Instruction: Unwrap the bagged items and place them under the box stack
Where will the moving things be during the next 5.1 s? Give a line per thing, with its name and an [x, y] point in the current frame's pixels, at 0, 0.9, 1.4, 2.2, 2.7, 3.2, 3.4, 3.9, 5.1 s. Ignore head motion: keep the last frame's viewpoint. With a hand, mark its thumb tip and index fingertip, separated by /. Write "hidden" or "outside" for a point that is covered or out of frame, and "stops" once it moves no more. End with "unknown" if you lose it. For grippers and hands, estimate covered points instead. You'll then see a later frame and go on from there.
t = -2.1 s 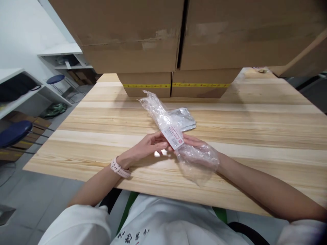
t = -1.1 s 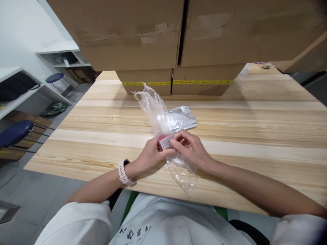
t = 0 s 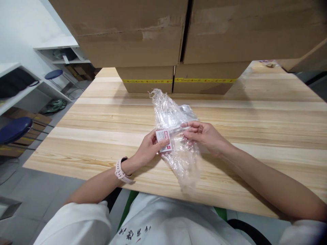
small red and white boxes: [163, 140] [169, 140] [165, 142] [167, 147] [165, 154] [177, 148] [178, 149] [179, 154] [241, 157]
clear plastic wrap: [175, 138] [198, 153] [194, 133] [180, 145] [179, 144] [174, 143] [171, 142] [173, 143] [241, 179]
left hand: [171, 139]/[167, 138] [165, 134]/[172, 134] [158, 127]/[170, 132] [159, 128]/[173, 134] [157, 125]/[174, 131] [118, 121]/[130, 120] [119, 139]/[114, 122] [154, 158]/[157, 143] unknown
right hand: [180, 134]/[181, 126] [187, 130]/[187, 128] [206, 108]/[208, 108] [168, 161]/[162, 147] [170, 160]/[163, 146] [172, 147]/[171, 134] [173, 147]/[172, 133] [172, 154]/[169, 137] [220, 150]/[204, 138]

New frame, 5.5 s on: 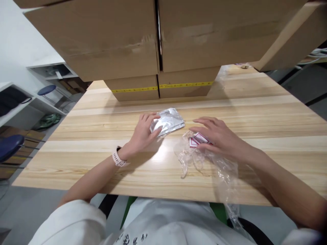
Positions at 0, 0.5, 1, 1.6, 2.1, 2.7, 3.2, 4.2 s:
small red and white boxes: [198, 140] [200, 131] [230, 102] [224, 89] [217, 78] stops
clear plastic wrap: [209, 158] [208, 145] [221, 101] [229, 76] [220, 82] stops
silver foil pouches: [167, 122] [170, 121] [182, 148] [181, 147] [175, 142] [164, 138] [163, 138] [171, 136]
clear plastic wrap: [167, 122] [170, 121] [182, 148] [181, 147] [175, 142] [164, 141] [163, 136] [187, 128]
left hand: [163, 129]/[163, 120] [171, 133]/[172, 117] [177, 161]/[186, 143] [178, 165]/[182, 137] [174, 159]/[173, 133] [157, 129]/[158, 128] [152, 130]/[154, 128] [164, 151]/[167, 128]
right hand: [195, 148]/[187, 133] [200, 143]/[191, 139] [218, 106]/[227, 94] [215, 78]/[220, 75] [212, 105]/[208, 101] [175, 138]/[174, 136] [169, 141]/[169, 124] [202, 111]/[204, 108]

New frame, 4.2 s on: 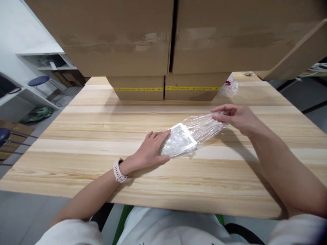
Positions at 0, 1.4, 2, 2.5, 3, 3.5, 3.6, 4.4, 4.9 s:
silver foil pouches: [176, 141] [165, 141] [170, 137] [172, 144] [172, 144] [174, 144] [178, 145] stops
clear plastic wrap: [193, 133] [159, 138] [170, 138] [170, 142] [171, 142] [159, 140] [161, 141] [196, 137] [181, 140]
left hand: [168, 157]/[173, 132] [114, 134]/[110, 136] [141, 130]/[143, 122] [163, 144]/[163, 141] [160, 139]/[157, 141] [177, 160]/[182, 147] [177, 161]/[182, 146] [173, 156]/[180, 147] [170, 147]/[174, 141]
right hand: [209, 117]/[210, 114] [175, 154]/[168, 140] [185, 134]/[179, 136] [178, 151]/[174, 136] [182, 148]/[178, 148] [187, 136]/[186, 132] [191, 136]/[191, 134] [231, 106]/[232, 106] [188, 138]/[185, 137]

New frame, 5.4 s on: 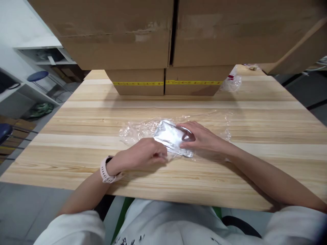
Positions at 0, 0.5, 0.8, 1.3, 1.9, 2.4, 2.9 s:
silver foil pouches: [174, 138] [172, 139] [172, 139] [173, 139] [176, 143] [179, 142] [180, 127]
clear plastic wrap: [174, 135] [172, 137] [173, 140] [175, 145] [174, 157] [177, 152] [178, 167]
left hand: [163, 156]/[160, 159] [177, 169]/[169, 159] [179, 165]/[177, 172] [178, 181]/[174, 190] [160, 150]/[172, 143] [164, 142]/[171, 136] [164, 143]/[164, 119]
right hand: [179, 146]/[174, 127] [180, 140]/[175, 126] [180, 138]/[174, 127] [181, 137]/[175, 130] [182, 139]/[175, 133] [181, 153]/[174, 140] [190, 129]/[188, 129]

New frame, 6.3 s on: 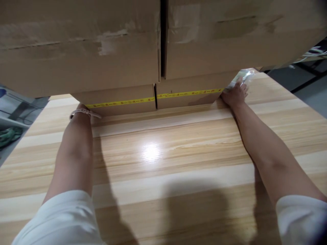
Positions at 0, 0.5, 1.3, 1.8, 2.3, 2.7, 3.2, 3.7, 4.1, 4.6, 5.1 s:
silver foil pouches: [239, 80] [238, 73] [239, 87] stops
clear plastic wrap: [246, 75] [239, 73] [249, 82] stops
clear plastic wrap: hidden [82, 142] [175, 173] [181, 180] [188, 188] [173, 178] [184, 156] [176, 158] [180, 173] [179, 177] [175, 178]
small clear packet of parts: hidden [81, 142] [175, 175] [179, 187] [185, 192] [189, 179] [182, 158] [178, 160] [182, 180] [181, 182] [182, 185]
right hand: [219, 93]/[241, 78] [219, 86]/[231, 76] [190, 185]/[184, 168] [200, 186]/[197, 166] [200, 190]/[185, 176] [206, 154]/[206, 151] [231, 138]/[232, 131] [189, 166]/[184, 146] [200, 180]/[188, 178] [199, 182]/[192, 169] [200, 195]/[190, 180]

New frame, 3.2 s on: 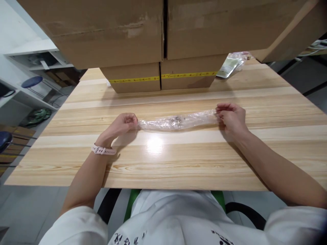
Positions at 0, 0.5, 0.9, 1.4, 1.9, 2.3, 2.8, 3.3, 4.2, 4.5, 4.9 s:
clear plastic wrap: [177, 122] [171, 124] [172, 130] [171, 135] [167, 131] [170, 132] [169, 131] [168, 132] [167, 132] [166, 132] [162, 142]
small clear packet of parts: [176, 122] [172, 124] [173, 134] [172, 136] [171, 134] [172, 136] [168, 138] [161, 145] [167, 149] stops
left hand: [137, 125]/[135, 124] [162, 127]/[162, 110] [163, 137]/[170, 130] [157, 131]/[158, 130] [160, 134]/[165, 130] [169, 139]/[170, 137] [168, 144]/[171, 124] [168, 155]/[167, 144] [159, 140]/[156, 136] [153, 136]/[153, 136] [153, 175]/[151, 178]
right hand: [218, 112]/[219, 106] [180, 128]/[177, 113] [186, 134]/[177, 132] [185, 136]/[181, 128] [184, 141]/[178, 134] [192, 125]/[189, 114] [182, 140]/[182, 141] [182, 143]/[182, 146] [182, 141]/[180, 139] [183, 138]/[182, 139] [196, 176]/[194, 181]

